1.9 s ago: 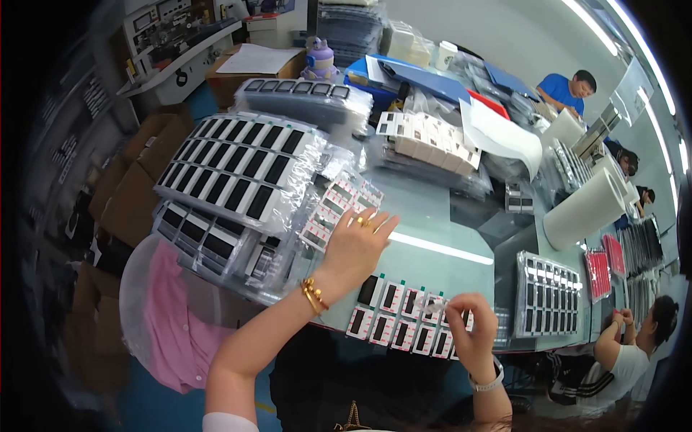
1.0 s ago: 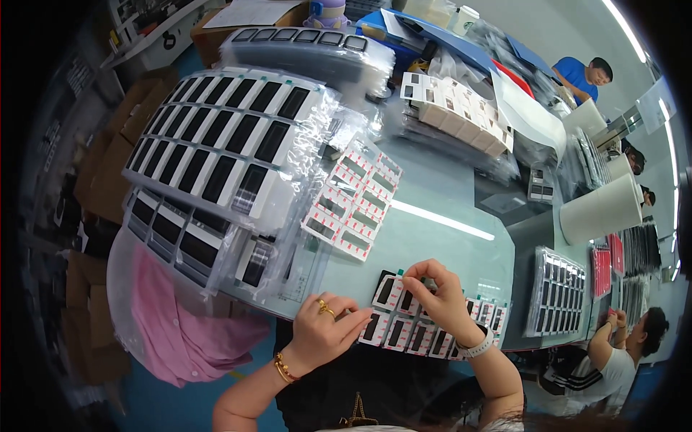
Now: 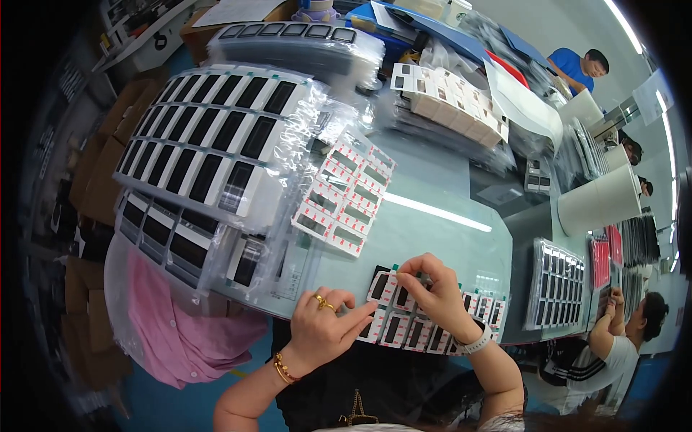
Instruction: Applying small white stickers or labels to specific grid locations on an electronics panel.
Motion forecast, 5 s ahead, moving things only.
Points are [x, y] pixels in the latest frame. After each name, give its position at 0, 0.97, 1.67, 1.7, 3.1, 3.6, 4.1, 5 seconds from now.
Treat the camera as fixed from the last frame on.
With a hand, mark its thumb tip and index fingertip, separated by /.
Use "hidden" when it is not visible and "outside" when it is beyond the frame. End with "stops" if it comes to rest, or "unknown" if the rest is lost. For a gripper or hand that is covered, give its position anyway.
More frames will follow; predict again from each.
panel of black parts with red-and-white stickers: [429, 316] [429, 316] [429, 316] [429, 316] [444, 337] [583, 299] [557, 288] [563, 292]
left hand: [364, 318]/[374, 306] [368, 311]/[371, 287] [363, 283]/[372, 263] [361, 283]/[371, 263] [328, 327]/[328, 328] [534, 298]/[525, 300] [525, 290]/[513, 293] [529, 287]/[517, 295]
right hand: [401, 277]/[403, 272] [397, 274]/[403, 269] [384, 296]/[403, 265] [383, 303]/[402, 271] [502, 347]/[500, 346] [605, 299]/[601, 300] [578, 289]/[574, 292] [578, 294]/[576, 295]

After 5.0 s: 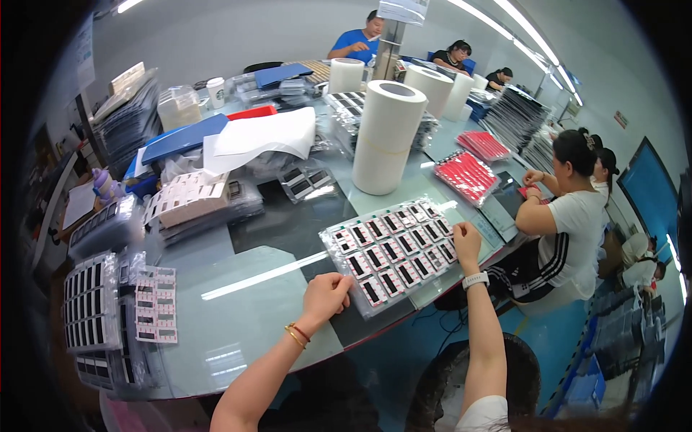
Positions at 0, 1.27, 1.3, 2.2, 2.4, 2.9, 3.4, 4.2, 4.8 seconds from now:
panel of black parts with red-and-white stickers: [394, 252] [358, 268] [358, 268] [358, 268] [358, 268] [358, 268] [358, 268] hidden hidden
translucent white cover sheet: [267, 134] [267, 134] [267, 134] [262, 135] [254, 133] [290, 121] [422, 171] [401, 248] [398, 247]
left hand: [350, 277]/[350, 291] [197, 346]/[194, 335] [170, 346]/[166, 335] [230, 373]/[224, 370] [230, 372]/[223, 369] [229, 372]/[224, 368] [224, 370]/[220, 370] stops
right hand: [455, 225]/[456, 227] [313, 327]/[311, 324] [310, 329]/[308, 327] [261, 163]/[257, 156] [258, 147]/[261, 145] [328, 92]/[330, 104] [475, 179]/[473, 187] [444, 262]/[441, 274] [441, 262]/[440, 277]

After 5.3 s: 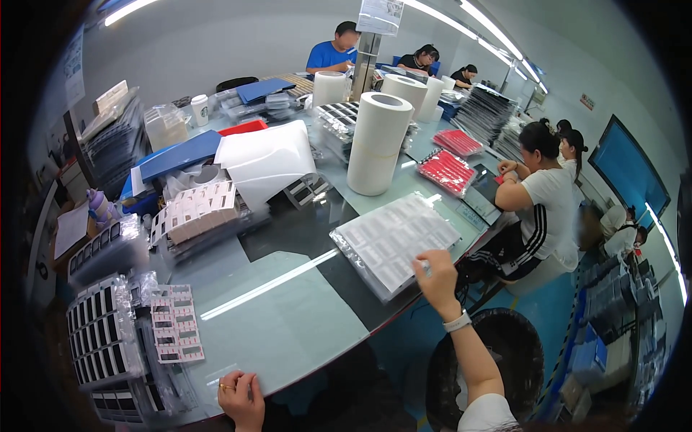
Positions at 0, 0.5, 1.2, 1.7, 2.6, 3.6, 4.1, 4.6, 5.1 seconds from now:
panel of plain black parts: [102, 333] [102, 333] [102, 333] [102, 333] [97, 338] [260, 341] [283, 334] [275, 335] [260, 326]
sheet of red-and-white stickers: [176, 323] [176, 323] [176, 323] [176, 323] [176, 323] [176, 323] [189, 317] [116, 298] [125, 301]
left hand: [254, 379]/[251, 378] [257, 378]/[253, 377] [258, 377]/[254, 376] [259, 379]/[256, 377] [135, 367]/[132, 364] [343, 399]/[345, 382] [181, 318]/[157, 305] [100, 287]/[90, 272] [187, 310]/[190, 303]
right hand: [414, 262]/[421, 258] [389, 282]/[387, 272] [389, 294]/[391, 279] [350, 316]/[345, 295] [315, 342]/[303, 326] [319, 313]/[303, 299] [331, 308]/[323, 295] [325, 307]/[316, 294] [303, 281]/[298, 270]

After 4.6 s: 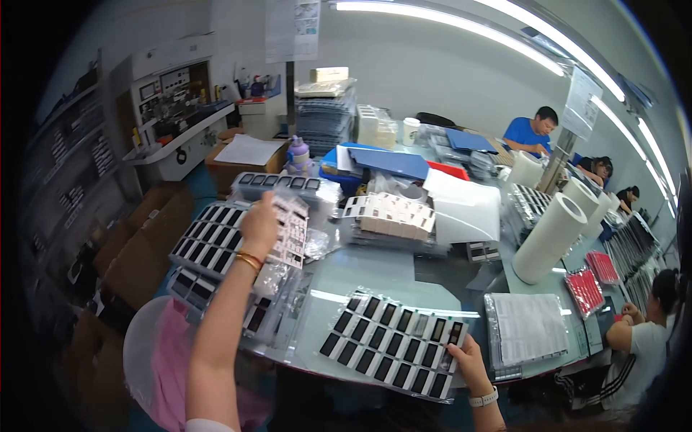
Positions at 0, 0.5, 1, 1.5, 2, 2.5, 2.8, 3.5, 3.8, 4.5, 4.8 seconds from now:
panel of plain black parts: [395, 343] [388, 329] [382, 328] [378, 330] [385, 329] stops
sheet of red-and-white stickers: [284, 229] [298, 238] stops
clear plastic film strip: hidden hidden hidden [343, 289] [346, 297] [353, 309] [355, 326] [348, 319] [351, 318] [365, 319] [373, 313]
left hand: [274, 211]/[272, 194] [334, 279]/[338, 275] [340, 277]/[345, 281] [342, 279]/[344, 282] [337, 295]/[346, 278] [335, 295]/[344, 278] [334, 296]/[343, 279] [359, 353]/[361, 337] [367, 351]/[366, 331] [416, 346]/[415, 327] [418, 347]/[420, 322]
right hand: [449, 346]/[448, 333] [446, 318]/[445, 307] [360, 280]/[359, 271] [352, 291]/[348, 286] [357, 304]/[354, 299] [368, 325]/[366, 319] [378, 345]/[376, 340] [362, 324]/[351, 310] [375, 328]/[362, 313] [395, 318]/[395, 314] [409, 303]/[407, 294]

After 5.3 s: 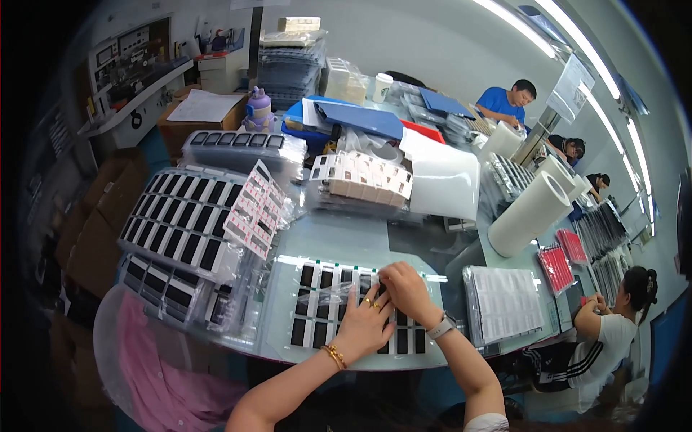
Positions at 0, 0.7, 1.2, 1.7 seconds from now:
panel of plain black parts: [359, 308] [380, 348] [373, 321] [374, 313]
clear plastic film strip: [341, 291] [386, 312] [412, 305] [415, 324]
left hand: [394, 324]/[394, 299] [375, 393]/[369, 403] [326, 309]/[333, 297] [306, 259]/[317, 262]
right hand: [388, 282]/[385, 274] [444, 343]/[446, 349] [361, 382]/[348, 393] [329, 356]/[319, 363]

